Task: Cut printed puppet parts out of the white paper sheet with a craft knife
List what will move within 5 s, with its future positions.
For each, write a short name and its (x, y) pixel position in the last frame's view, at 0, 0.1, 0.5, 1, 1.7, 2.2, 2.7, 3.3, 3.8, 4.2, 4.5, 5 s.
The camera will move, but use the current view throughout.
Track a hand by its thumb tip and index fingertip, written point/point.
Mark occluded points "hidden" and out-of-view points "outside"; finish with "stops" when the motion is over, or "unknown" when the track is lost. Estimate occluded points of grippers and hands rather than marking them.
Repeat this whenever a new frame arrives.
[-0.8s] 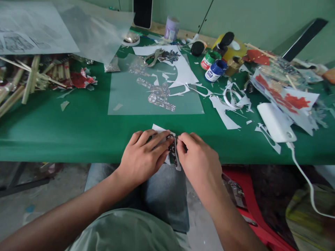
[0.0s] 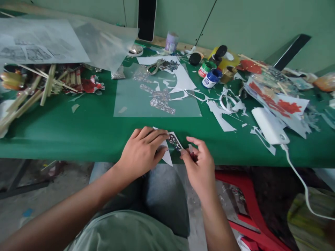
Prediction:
printed paper puppet part: (176, 143) (176, 143) (177, 142) (172, 144) (189, 244) hidden hidden hidden outside (145, 146) (147, 140) (150, 139)
curved white paper offcut: (165, 151) (164, 150) (163, 150) (153, 171) (181, 190) hidden outside (158, 241) (178, 115) (182, 102) (181, 105) (181, 105)
slim craft knife: (193, 154) (193, 153) (195, 152) (192, 169) outside hidden hidden hidden (206, 117) (184, 126) (182, 142) (178, 141)
left hand: (165, 146)/(169, 136) (164, 145)/(168, 136) (164, 145)/(167, 134) (170, 162)/(166, 168) outside unknown
right hand: (182, 149)/(185, 139) (183, 148)/(184, 139) (185, 147)/(183, 139) (179, 155)/(178, 151) (208, 250)/(203, 248) unknown

